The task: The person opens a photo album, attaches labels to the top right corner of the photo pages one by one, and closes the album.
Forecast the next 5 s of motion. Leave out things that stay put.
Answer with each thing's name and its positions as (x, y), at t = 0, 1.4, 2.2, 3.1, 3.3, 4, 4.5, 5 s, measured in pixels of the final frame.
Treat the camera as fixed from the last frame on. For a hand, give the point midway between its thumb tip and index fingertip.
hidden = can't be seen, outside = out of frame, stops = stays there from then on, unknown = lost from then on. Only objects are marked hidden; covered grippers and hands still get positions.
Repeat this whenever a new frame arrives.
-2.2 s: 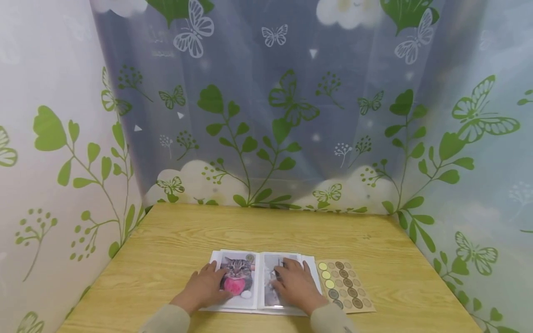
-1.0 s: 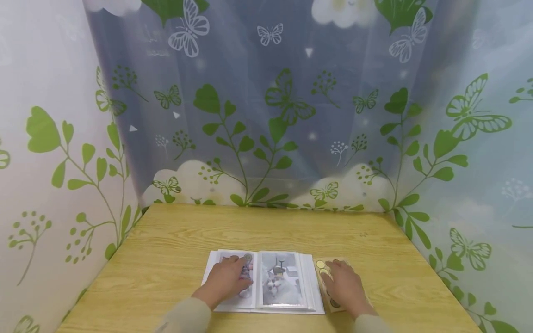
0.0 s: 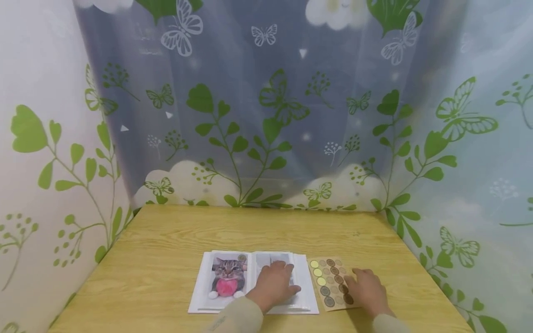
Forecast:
sheet of round stickers: (333, 282) (333, 282) (333, 282) (331, 275) (332, 278) (330, 275) (333, 267) (331, 262)
left hand: (294, 272) (315, 282) (317, 280) (317, 279) (316, 277) (317, 277) (320, 276) (317, 272)
right hand: (346, 268) (346, 276) (348, 276) (337, 270) (336, 269) (336, 267) (339, 260) (337, 256)

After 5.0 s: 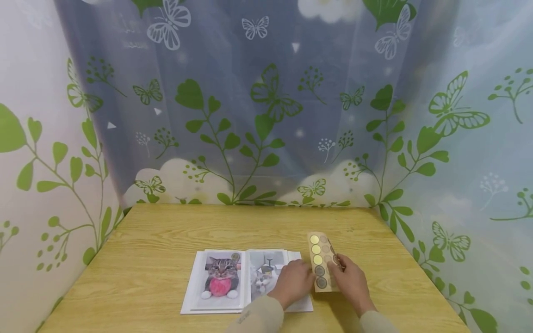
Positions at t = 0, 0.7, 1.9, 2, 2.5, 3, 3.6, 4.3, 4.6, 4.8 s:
sheet of round stickers: (323, 263) (320, 265) (315, 265) (315, 262) (306, 253) stops
right hand: (331, 253) (328, 253) (328, 253) (326, 254) (312, 261) stops

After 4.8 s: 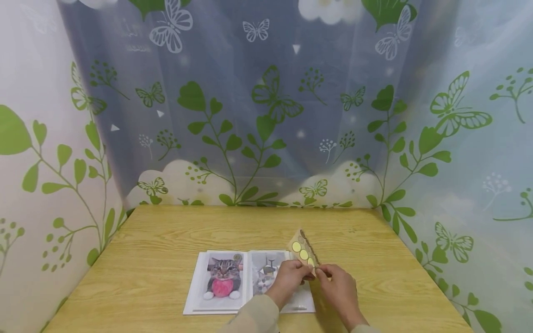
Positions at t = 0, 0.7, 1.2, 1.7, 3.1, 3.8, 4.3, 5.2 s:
sheet of round stickers: (305, 253) (304, 253) (304, 252) (305, 254) (324, 276) (337, 288) stops
round label sticker: hidden hidden hidden hidden (336, 269) (332, 268) (325, 266) (318, 263)
left hand: (311, 264) (311, 265) (310, 264) (309, 262) (314, 271) (309, 264) (287, 261) (266, 277)
right hand: (314, 264) (312, 266) (315, 265) (317, 264) (333, 260) (329, 259) (323, 257) (315, 256)

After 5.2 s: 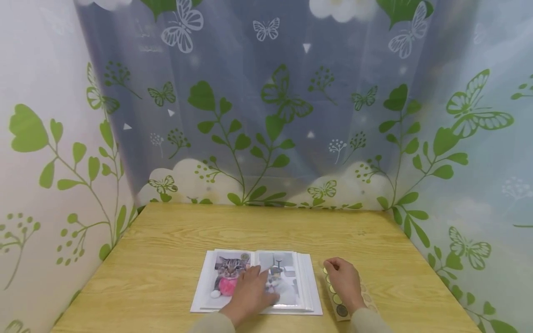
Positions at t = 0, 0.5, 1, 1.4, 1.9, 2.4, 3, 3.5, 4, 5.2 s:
round label sticker: (326, 265) (310, 261) (301, 257) (293, 253) (289, 253) (285, 257) stops
right hand: (323, 258) (312, 255) (301, 250) (293, 247) (289, 248) (284, 253) (283, 254) (280, 258) (283, 257) (286, 254)

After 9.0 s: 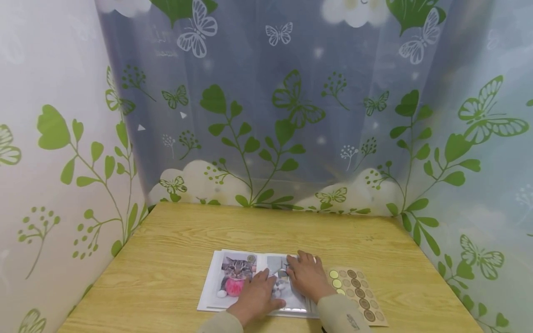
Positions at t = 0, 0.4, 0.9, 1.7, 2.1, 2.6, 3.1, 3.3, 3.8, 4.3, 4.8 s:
left hand: (280, 283) (279, 283) (279, 282) (281, 287) (282, 291) (280, 287) (278, 284) (276, 282) (266, 275) (244, 268) (233, 271)
right hand: (287, 257) (286, 259) (290, 261) (302, 271) (304, 273) (304, 274) (300, 273) (299, 274) (299, 275) (300, 275) (306, 275)

